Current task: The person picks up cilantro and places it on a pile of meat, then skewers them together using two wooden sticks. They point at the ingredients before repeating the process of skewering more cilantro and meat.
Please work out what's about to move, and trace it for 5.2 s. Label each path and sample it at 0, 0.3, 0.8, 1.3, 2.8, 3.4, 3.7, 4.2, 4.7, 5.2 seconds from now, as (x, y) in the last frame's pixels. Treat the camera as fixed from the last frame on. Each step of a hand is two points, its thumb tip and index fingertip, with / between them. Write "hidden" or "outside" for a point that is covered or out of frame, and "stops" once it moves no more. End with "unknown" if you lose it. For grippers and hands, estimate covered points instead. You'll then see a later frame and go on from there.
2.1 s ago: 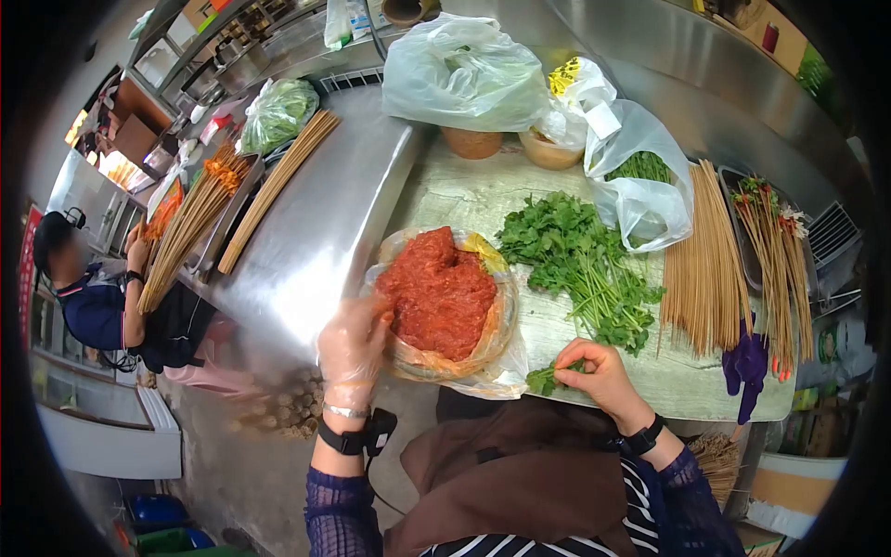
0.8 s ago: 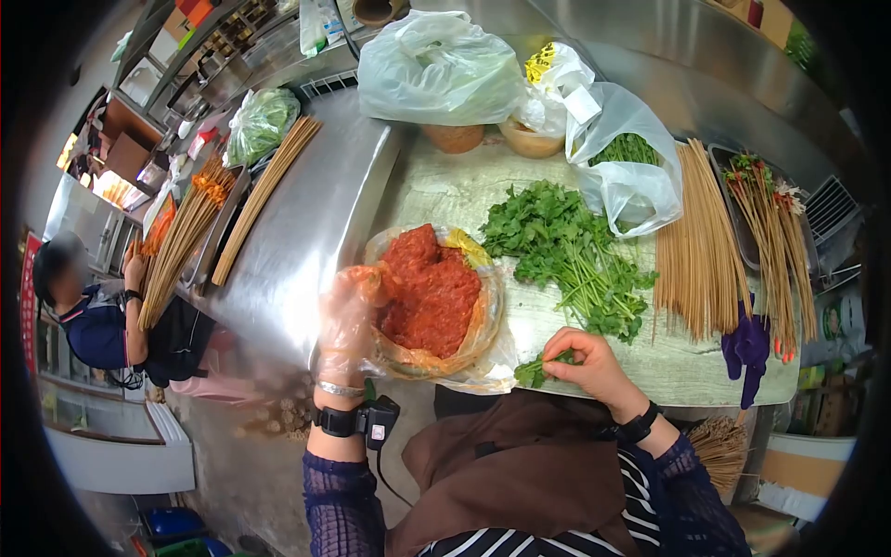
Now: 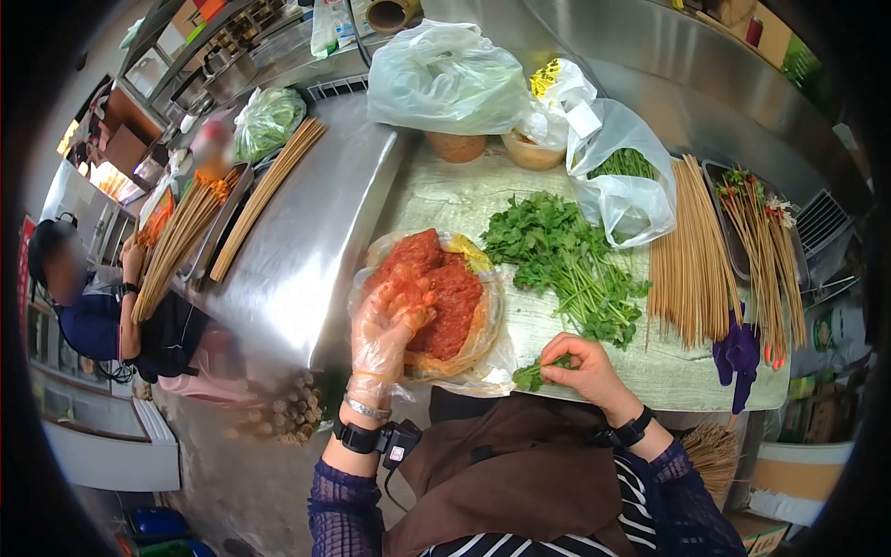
folded cilantro sprig: (533, 375) (533, 376) (533, 377) (532, 377) (465, 357) (465, 349) (462, 309) (467, 318) (451, 304) (453, 299)
piece of red marinated meat: (406, 294) (403, 296) (409, 312) (397, 305) (445, 333) (462, 355) (453, 334) (460, 333) (450, 335) (448, 325)
pair of wooden skewers: hidden hidden hidden hidden hidden hidden hidden (701, 263) (676, 239) (575, 324)
left hand: (416, 307)/(408, 279) (415, 308)/(407, 285) (418, 315)/(419, 303) (398, 313)/(402, 295) (419, 326)/(442, 318) (453, 342)/(453, 327) (436, 320)/(437, 308) (443, 330)/(441, 306) (427, 324)/(423, 298) (429, 322)/(425, 299)
right hand: (546, 373)/(547, 366) (546, 373)/(549, 367) (544, 373)/(548, 365) (542, 372)/(547, 364) (486, 354)/(487, 343) (477, 337)/(480, 327) (622, 240)/(622, 232) (693, 251)/(697, 258) (695, 219)/(689, 224) (523, 334)/(509, 337)

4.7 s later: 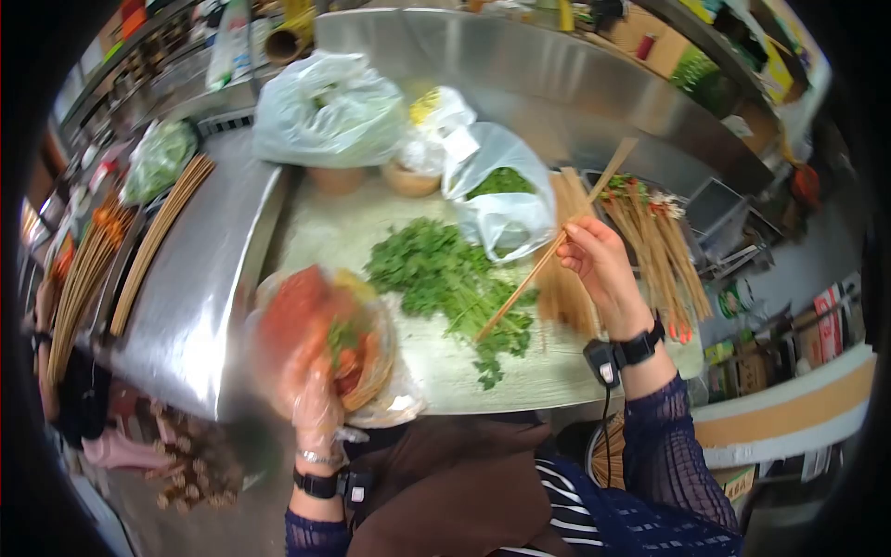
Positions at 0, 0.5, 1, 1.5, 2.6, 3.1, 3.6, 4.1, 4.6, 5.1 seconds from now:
folded cilantro sprig: (343, 337) (351, 328) (359, 349) (362, 346) (332, 322) (336, 321) (328, 322) (324, 320) (335, 324) (332, 326)
piece of red marinated meat: (347, 368) (350, 355) (354, 363) (356, 363) (330, 351) (328, 349) (320, 348) (317, 347) (326, 350) (323, 353)
pair of wooden skewers: (557, 244) (471, 335) (471, 285) (499, 283) (461, 334) (473, 407) (463, 416) (470, 445) (478, 449) (451, 438)
left hand: (323, 359)/(315, 334) (324, 357)/(317, 335) (342, 370)/(333, 344) (342, 369)/(337, 346) (308, 363)/(309, 335) (323, 360)/(304, 339) (312, 359)/(299, 339) (305, 355)/(298, 341) (315, 354)/(310, 339) (305, 355)/(299, 340)
right hand: (574, 223)/(568, 228) (417, 355)/(404, 359) (439, 272)/(420, 299) (435, 287)/(420, 310) (444, 323)/(419, 331) (402, 383)/(388, 378) (383, 380)/(375, 378) (371, 401)/(361, 395) (366, 397)/(350, 388) (369, 397)/(351, 382)

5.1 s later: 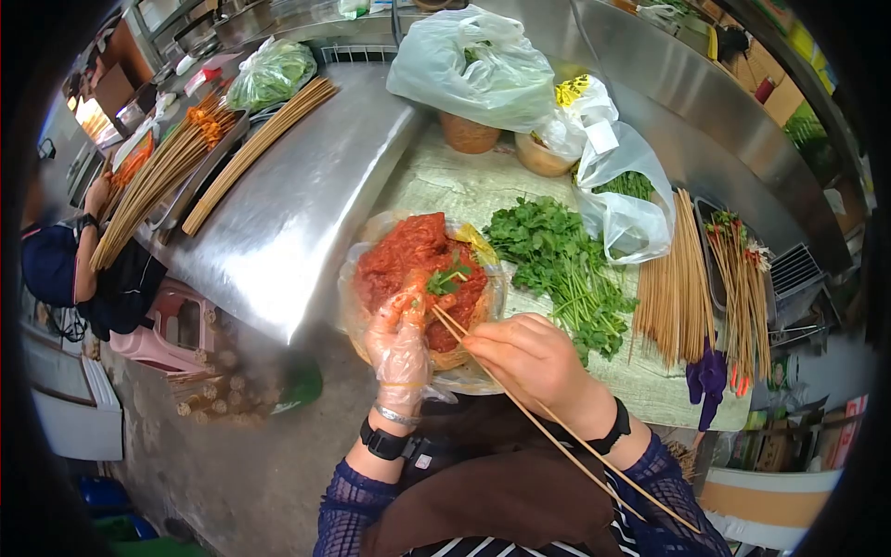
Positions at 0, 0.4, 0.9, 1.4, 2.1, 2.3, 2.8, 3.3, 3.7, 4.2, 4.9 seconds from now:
folded cilantro sprig: (444, 280) (450, 282) (434, 274) (434, 269) (754, 191) (759, 209) hidden hidden hidden hidden hidden
piece of red marinated meat: (427, 305) (432, 304) (402, 288) (406, 289) (758, 204) (761, 219) hidden hidden hidden hidden hidden
pair of wooden skewers: (551, 423) (548, 422) (507, 356) (517, 347) (764, 278) (764, 279) hidden hidden hidden hidden hidden
left hand: (416, 303)/(412, 285) (424, 301)/(421, 287) (405, 298)/(376, 261) (414, 302)/(376, 267) (399, 294)/(371, 263) (399, 293)/(375, 264) (408, 293)/(393, 261) (418, 288)/(400, 256) (424, 287)/(404, 254) (406, 288)/(387, 256) (412, 298)/(389, 264)
right hand: (487, 363)/(477, 343) (467, 342)/(460, 323) (522, 385)/(515, 373) (538, 358)/(534, 348) (783, 322)/(777, 304) (782, 295)/(778, 284) (740, 259)/(723, 232) (702, 541)/outside (692, 551)/outside outside outside

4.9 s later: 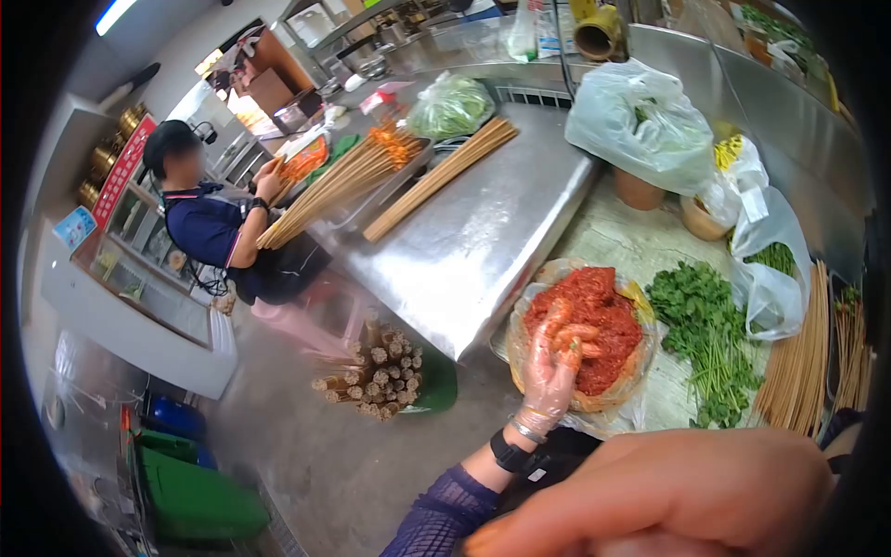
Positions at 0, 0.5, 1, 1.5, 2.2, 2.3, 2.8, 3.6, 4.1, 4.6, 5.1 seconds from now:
left hand: (578, 342)/(564, 308) (577, 346)/(563, 307) (579, 344)/(563, 309) (583, 341)/(569, 309) (578, 344)/(564, 309) (578, 343)/(564, 309) (582, 345)/(565, 308) (594, 284)/(540, 157) (583, 294)/(498, 242) (622, 347)/(430, 195) (581, 360)/(525, 295)
right hand: outside/(511, 545) (650, 504)/(536, 437) (492, 508)/(407, 450) outside (655, 250)/(688, 197) (651, 228)/(681, 174) (645, 107)/outside (761, 180)/(679, 43) (683, 257)/(746, 181) (777, 341)/(810, 155) (684, 361)/(690, 308)

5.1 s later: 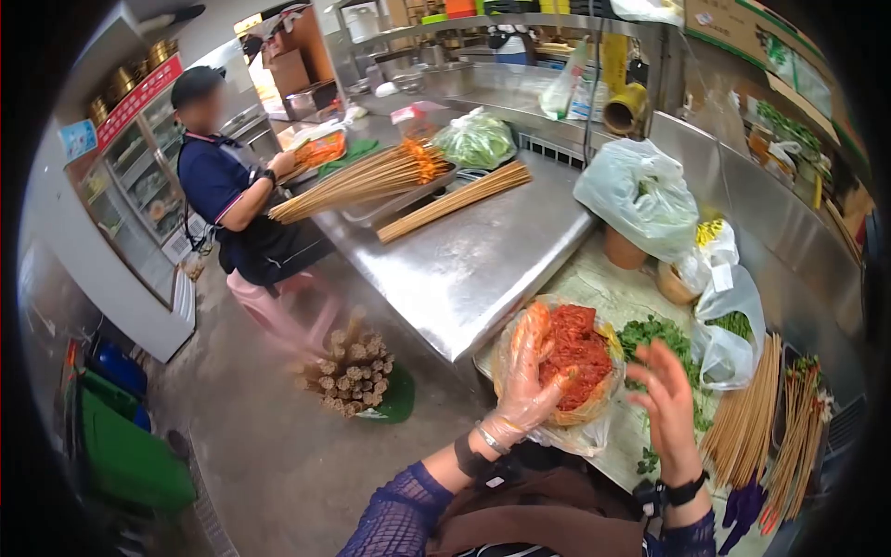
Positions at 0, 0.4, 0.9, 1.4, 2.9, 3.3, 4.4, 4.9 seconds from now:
leafy cilantro sprig: hidden hidden hidden hidden hidden hidden (697, 352) (666, 407)
left hand: (569, 372)/(536, 310) (568, 376)/(558, 334) (574, 375)/(572, 338) (569, 366)/(568, 340) (566, 369)/(566, 341) (570, 368)/(569, 342) (573, 370)/(573, 344) (576, 370)/(579, 346)
right hand: (653, 379)/(659, 342) (680, 446)/(667, 446) (665, 458)/(654, 457) (665, 455)/(653, 462) (722, 403)/(721, 398) (681, 397)/(684, 396) (695, 373)/(690, 369) (671, 404)/(666, 396)

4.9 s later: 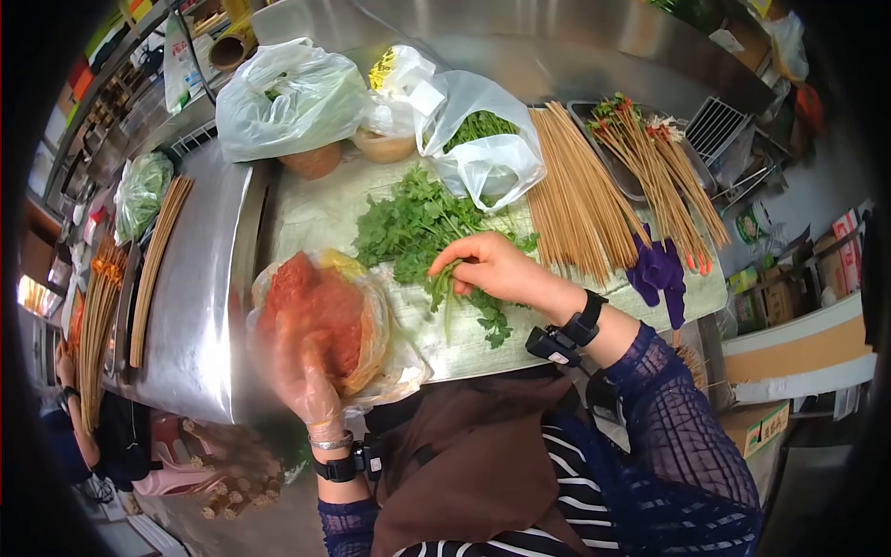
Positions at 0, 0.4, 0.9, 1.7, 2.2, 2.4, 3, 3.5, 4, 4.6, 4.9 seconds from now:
leafy cilantro sprig: (445, 281) (430, 344) (402, 350) (359, 351) (383, 369) (394, 363) (426, 354) stops
piece of red marinated meat: hidden hidden hidden hidden hidden hidden (265, 316) (253, 323) (272, 335) stops
left hand: (308, 342)/(290, 317) (330, 347)/(317, 323) (401, 353)/(396, 353) (340, 355)/(332, 340) (380, 381)/(371, 363) (355, 383)/(346, 366) (264, 322)/(262, 308) (253, 332)/(251, 320) (268, 329)/(270, 318) (276, 337)/(273, 327) (276, 340)/(277, 330)
right hand: (448, 275)/(435, 271) (424, 313)/(421, 307) (397, 335)/(392, 326) (393, 341)/(372, 321) (392, 359)/(385, 346) (405, 351)/(404, 346) (437, 348)/(436, 339) stops

